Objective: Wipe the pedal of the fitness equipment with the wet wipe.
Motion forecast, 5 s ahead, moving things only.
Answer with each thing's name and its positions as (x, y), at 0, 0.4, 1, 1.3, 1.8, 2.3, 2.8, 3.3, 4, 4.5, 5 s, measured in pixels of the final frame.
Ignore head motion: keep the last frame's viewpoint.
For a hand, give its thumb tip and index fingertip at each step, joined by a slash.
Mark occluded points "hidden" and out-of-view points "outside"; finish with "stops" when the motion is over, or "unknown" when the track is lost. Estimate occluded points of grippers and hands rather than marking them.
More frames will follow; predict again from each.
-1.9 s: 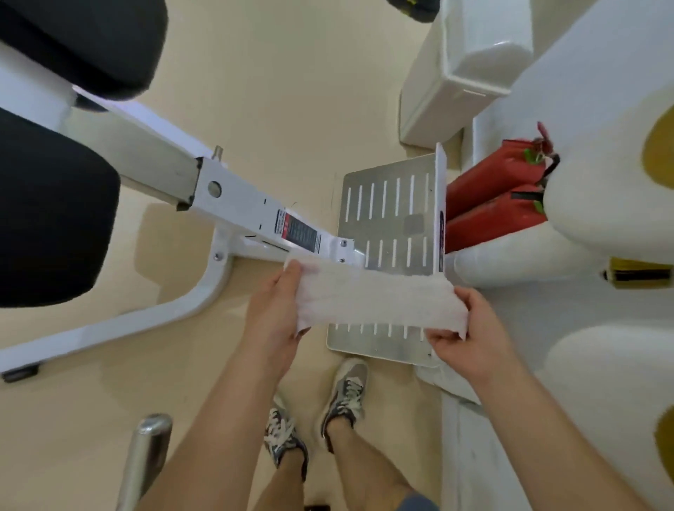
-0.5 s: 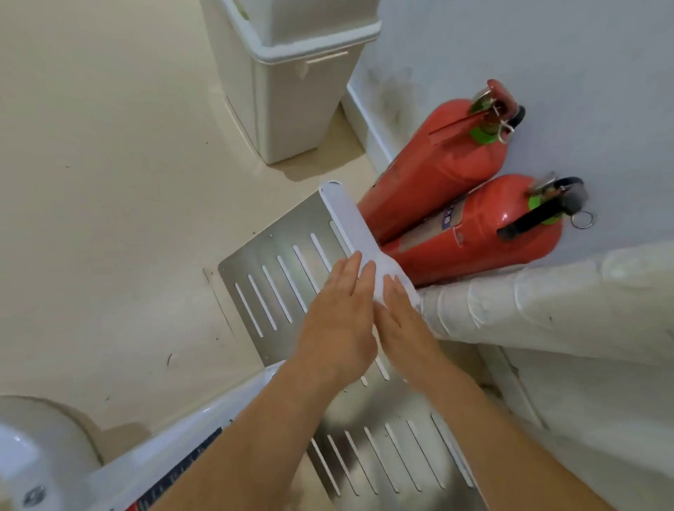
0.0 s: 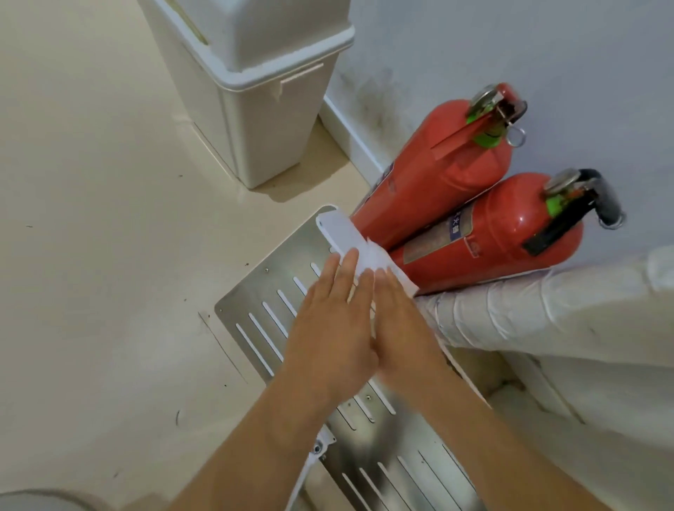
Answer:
white wet wipe: (385, 263) (398, 280) (501, 421) (514, 444) (537, 467) outside (489, 436) (475, 434) (454, 430) (452, 396) outside
left hand: (357, 326)/(367, 246) (358, 344)/(378, 271) (478, 490)/(495, 422) outside/(515, 462) outside outside/(559, 505) outside (483, 503)/(517, 434) (417, 408)/(450, 377) (443, 399)/(453, 382) (444, 483)/(487, 473)
right hand: (357, 307)/(376, 268) (369, 326)/(393, 286) (464, 476)/(492, 417) (492, 489)/(513, 435) outside/(529, 473) outside/(553, 510) (494, 451)/(492, 422) (476, 426)/(468, 390) (482, 356)/(475, 365) (457, 398)/(451, 373) (540, 508)/(535, 465)

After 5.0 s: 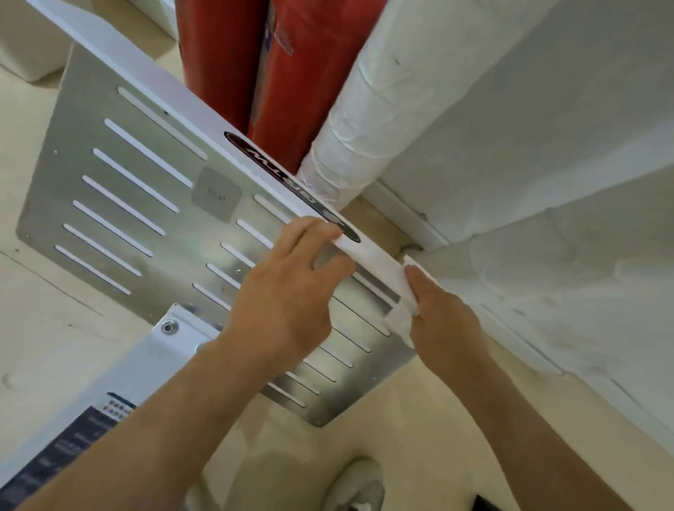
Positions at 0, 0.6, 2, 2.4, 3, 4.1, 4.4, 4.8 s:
white wet wipe: (404, 311) (374, 370) (215, 177) (241, 188) (187, 126) (243, 236) (189, 207) (79, 195)
left hand: (303, 295)/(343, 268) (366, 364)/(383, 345) (201, 251)/(192, 206) (241, 219)/(223, 175) (202, 155)/(176, 111) (272, 270)/(251, 235) (202, 218)/(201, 212) (93, 216)/(60, 186)
right hand: (412, 295)/(403, 262) (369, 383)/(358, 372) (207, 229)/(204, 180) (233, 251)/(241, 204) (244, 258)/(223, 204) (253, 287)/(253, 250) (263, 310)/(246, 261) (233, 311)/(217, 275)

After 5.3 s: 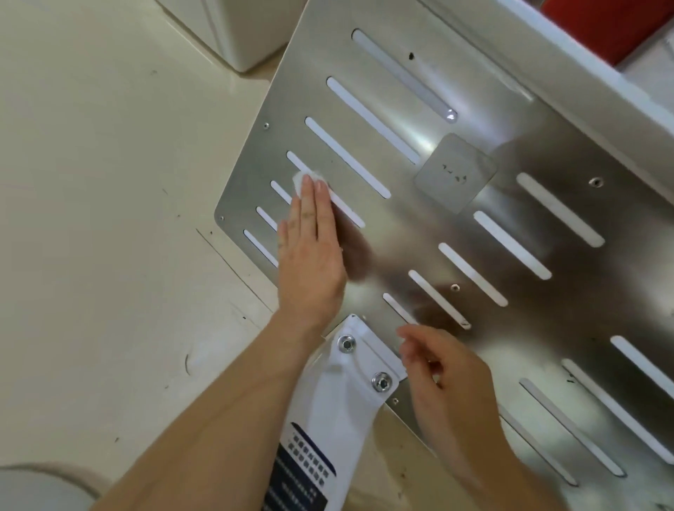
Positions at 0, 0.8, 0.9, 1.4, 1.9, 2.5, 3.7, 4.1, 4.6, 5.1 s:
white wet wipe: (307, 183) (315, 246) (324, 257) (410, 246) (360, 278) (438, 310) (538, 357) outside outside outside
left hand: (316, 235)/(305, 183) (333, 274)/(323, 233) (311, 267)/(309, 244) (344, 299)/(376, 270) (358, 326)/(366, 303) (424, 339)/(439, 330) (520, 366)/(531, 361) outside outside (599, 407)/(646, 407)
right hand: (409, 352)/(390, 339) (404, 308)/(380, 282) (378, 288)/(354, 263) (447, 246)/(443, 242) (382, 281)/(390, 285) (449, 328)/(445, 326) (590, 346)/(566, 334) outside outside outside

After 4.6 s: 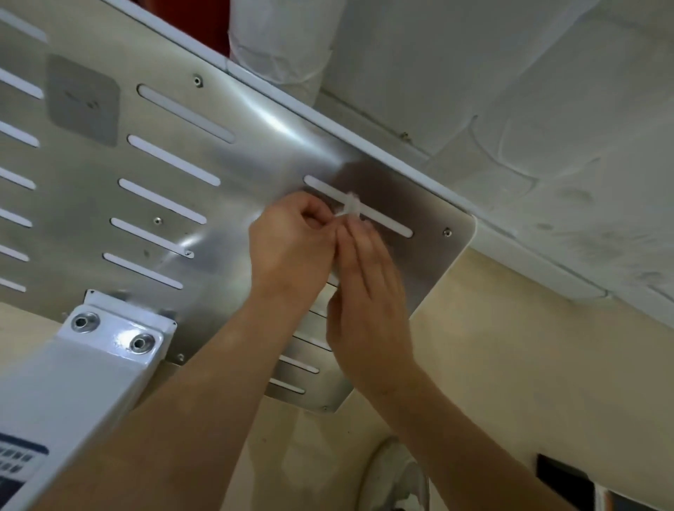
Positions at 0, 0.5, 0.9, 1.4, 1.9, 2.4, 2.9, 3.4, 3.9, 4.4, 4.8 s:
white wet wipe: (351, 209) (426, 232) (337, 226) (255, 304) (218, 316) (174, 345) (262, 321) (293, 349) (378, 320) (345, 352) (342, 382)
left hand: (336, 219)/(339, 225) (300, 277)/(327, 263) (248, 337)/(275, 321) (248, 326)/(253, 315) (211, 352)/(227, 338) (186, 370)/(186, 340) (245, 346)/(223, 293) (282, 357)/(281, 310) (330, 335)/(336, 311) (271, 342)/(281, 338) (258, 375)/(270, 377)
right hand: (349, 283)/(345, 228) (384, 280)/(422, 232) (359, 238)/(339, 222) (270, 315)/(257, 306) (240, 320)/(237, 320) (196, 345)/(195, 348) (291, 318)/(279, 322) (311, 355)/(303, 356) (405, 322)/(398, 321) (361, 355)/(355, 354) (357, 384)/(353, 386)

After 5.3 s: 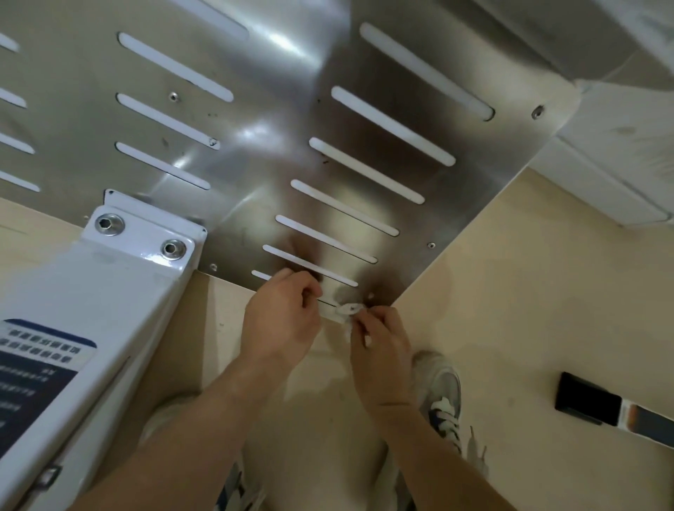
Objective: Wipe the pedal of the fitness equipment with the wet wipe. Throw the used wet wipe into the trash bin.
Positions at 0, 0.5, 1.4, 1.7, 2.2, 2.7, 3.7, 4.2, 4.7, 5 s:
white wet wipe: (345, 314) (367, 295) (404, 208) (325, 283) hidden hidden hidden hidden hidden hidden
left hand: (304, 294)/(321, 292) (359, 304)/(357, 291) (362, 208)/(380, 174) (275, 227)/(307, 206) unknown
right hand: (352, 320)/(347, 314) (387, 272)/(385, 275) (430, 225)/(424, 209) (348, 290)/(329, 289) unknown

